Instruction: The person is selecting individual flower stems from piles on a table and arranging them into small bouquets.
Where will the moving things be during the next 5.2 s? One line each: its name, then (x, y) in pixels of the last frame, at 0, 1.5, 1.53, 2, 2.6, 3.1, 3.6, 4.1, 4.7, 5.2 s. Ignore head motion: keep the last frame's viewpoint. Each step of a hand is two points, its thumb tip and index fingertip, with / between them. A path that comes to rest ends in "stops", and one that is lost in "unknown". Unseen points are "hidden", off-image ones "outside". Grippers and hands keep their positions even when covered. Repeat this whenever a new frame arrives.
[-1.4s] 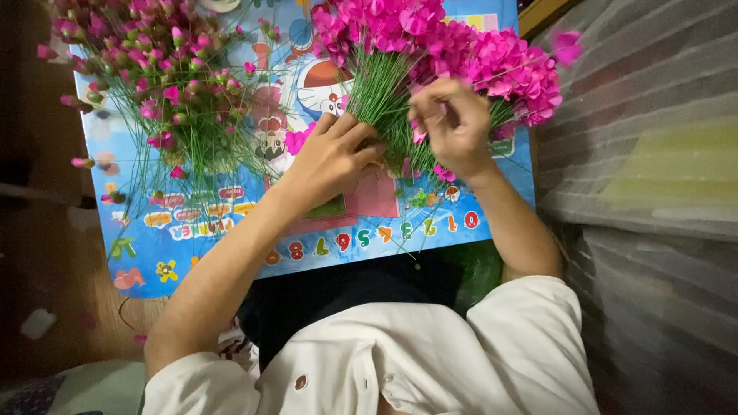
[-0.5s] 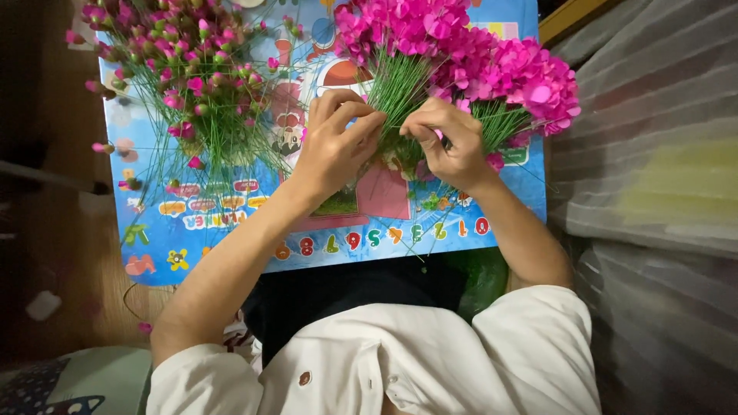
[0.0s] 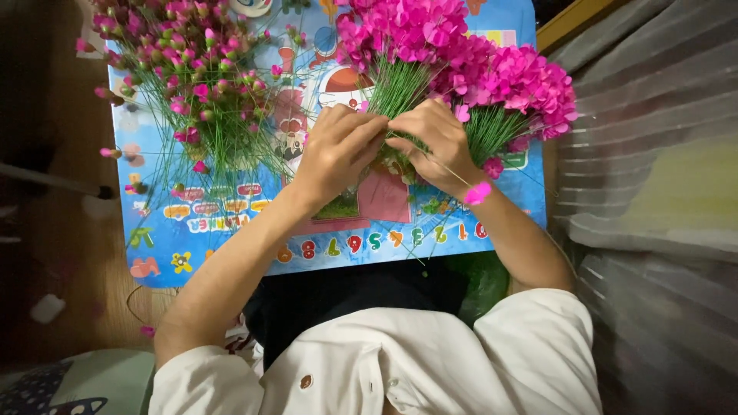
pink flower on thin green stem: (436, 161) (405, 99) (405, 99) (408, 99) (408, 102) (408, 103) (401, 109) (395, 118) (405, 95) (410, 102)
left hand: (376, 131)/(387, 121) (357, 116)/(354, 87) (357, 116)/(355, 88) (359, 118)/(364, 105) (364, 121)/(365, 111) (363, 121)/(368, 114) (350, 104)/(356, 96) (350, 101)/(349, 89) (352, 104)/(352, 100) (349, 111)/(360, 107)
right hand: (389, 139)/(386, 124) (469, 83)/(458, 96) (468, 83)/(458, 98) (479, 83)/(464, 113) (491, 81)/(473, 116) (482, 80)/(472, 118) (452, 118)/(455, 140) (434, 130)/(441, 155) (473, 71)/(456, 109) (479, 70)/(460, 105)

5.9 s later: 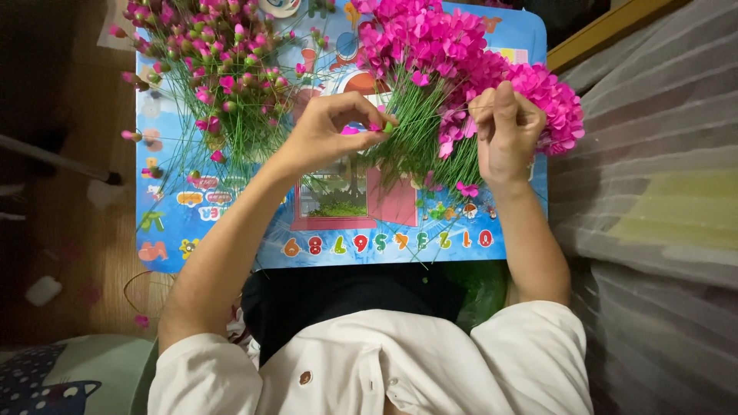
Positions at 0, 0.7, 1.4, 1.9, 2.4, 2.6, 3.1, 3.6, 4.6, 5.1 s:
pink flower on thin green stem: (431, 118) (426, 112) (423, 112) (423, 109) (424, 111) (424, 108) (425, 112) (426, 108) (430, 109) (416, 104)
left hand: (384, 141)/(384, 128) (386, 131)/(386, 109) (377, 123)/(375, 111) (379, 125)/(373, 112) (380, 124)/(375, 117) (381, 126)/(382, 116) (381, 127)/(380, 119) (389, 146)/(381, 135) (380, 119)/(385, 98) (366, 99)/(369, 91)
right hand: (506, 86)/(477, 121) (491, 90)/(466, 122) (497, 105)/(475, 127) (500, 92)/(479, 114) (499, 92)/(480, 114) (503, 86)/(477, 108) (503, 88)/(477, 110) (505, 83)/(479, 104) (498, 90)/(472, 112) (491, 105)/(475, 115)

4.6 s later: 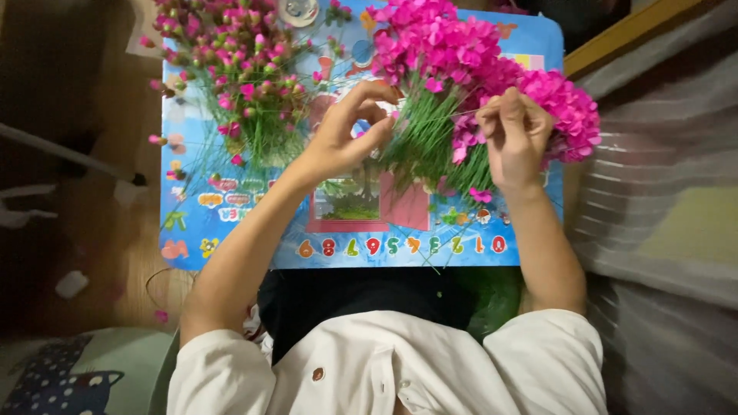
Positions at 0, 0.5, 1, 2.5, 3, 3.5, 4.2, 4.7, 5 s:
pink flower on thin green stem: (444, 114) (430, 110) (361, 103) hidden hidden hidden hidden hidden hidden
left hand: (394, 124)/(399, 104) (381, 105)/(384, 97) (348, 114)/(354, 111) (324, 103)/(348, 114) (388, 169)/(385, 149) (375, 154)/(387, 137) (337, 120)/(348, 111) (356, 131)/(352, 133) (370, 147)/(360, 148)
right hand: (513, 95)/(486, 117) (505, 111)/(489, 120) (473, 124)/(456, 145) unknown

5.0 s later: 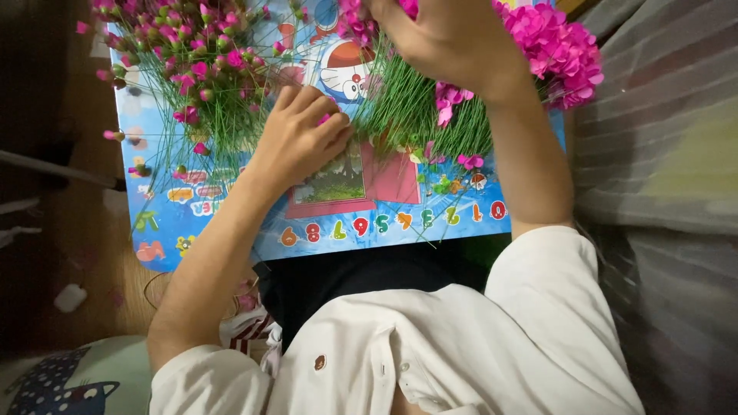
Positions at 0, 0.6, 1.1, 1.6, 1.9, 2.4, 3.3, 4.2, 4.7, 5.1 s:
pink flower on thin green stem: hidden (410, 57) (408, 57) (365, 129) (366, 160) (370, 157) (369, 142) stops
left hand: (350, 122)/(338, 124) (339, 115)/(326, 113) (315, 118)/(317, 114) (353, 124)/(358, 100) (360, 130)/(359, 93) (363, 129)/(366, 121) (363, 127)/(361, 120) (365, 128)/(366, 121) stops

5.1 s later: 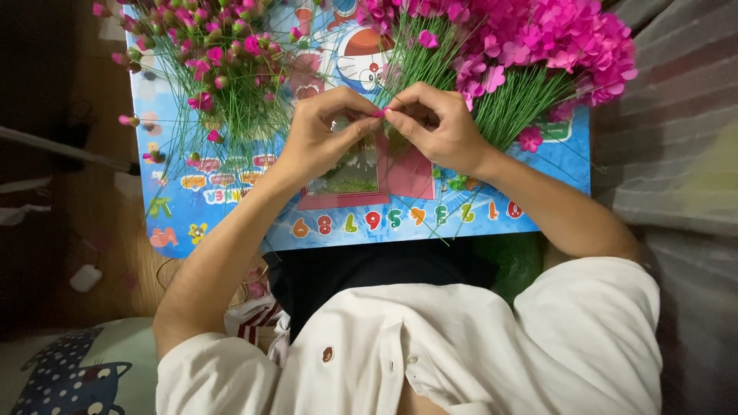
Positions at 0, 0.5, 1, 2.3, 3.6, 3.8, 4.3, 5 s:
pink flower on thin green stem: (382, 134) (383, 132) (393, 107) (369, 102) (472, 78) (468, 75) (467, 75) (483, 96)
left hand: (379, 123)/(381, 114) (380, 122)/(380, 116) (362, 103)/(368, 101) (324, 77)/(326, 70) (432, 169)/(436, 170) (435, 170)/(436, 165) (398, 100)/(399, 87) (398, 93)/(397, 86)
right hand: (387, 112)/(384, 109) (387, 111)/(387, 110) (404, 101)/(394, 115) (386, 125)/(386, 131) (450, 67)/(441, 82) (446, 71)/(437, 87) (444, 75)/(430, 75) (446, 89)/(428, 79)

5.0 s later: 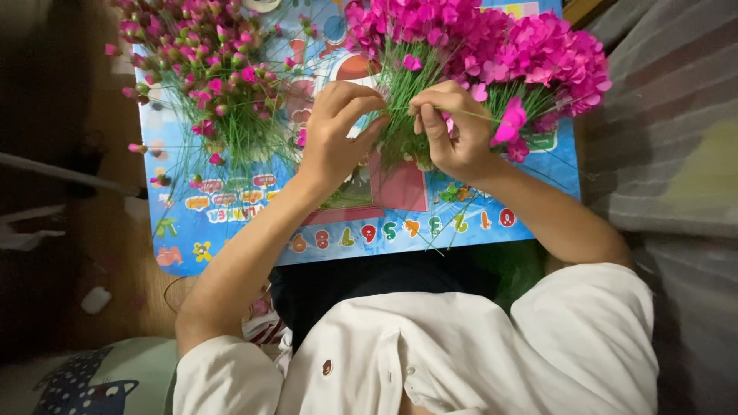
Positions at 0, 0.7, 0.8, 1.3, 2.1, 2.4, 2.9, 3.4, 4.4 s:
pink flower on thin green stem: (464, 112) (454, 87) (456, 89) (415, 146) (351, 82) (391, 57) (403, 54) (422, 62) (422, 63)
left hand: (386, 111)/(384, 105) (379, 102)/(377, 97) (377, 100)/(376, 94) (384, 111)/(386, 102) (362, 90)/(359, 71) (334, 72)/(334, 67) (329, 64)/(330, 69) (351, 87)/(361, 85) (364, 95)/(362, 91)
right hand: (428, 107)/(412, 98) (433, 88)/(426, 81) (439, 90)/(430, 84) (387, 125)/(396, 112) (428, 85)/(420, 96) (474, 40)/(480, 80) (503, 35)/(505, 90) (525, 8)/(513, 72) outside/(512, 63)

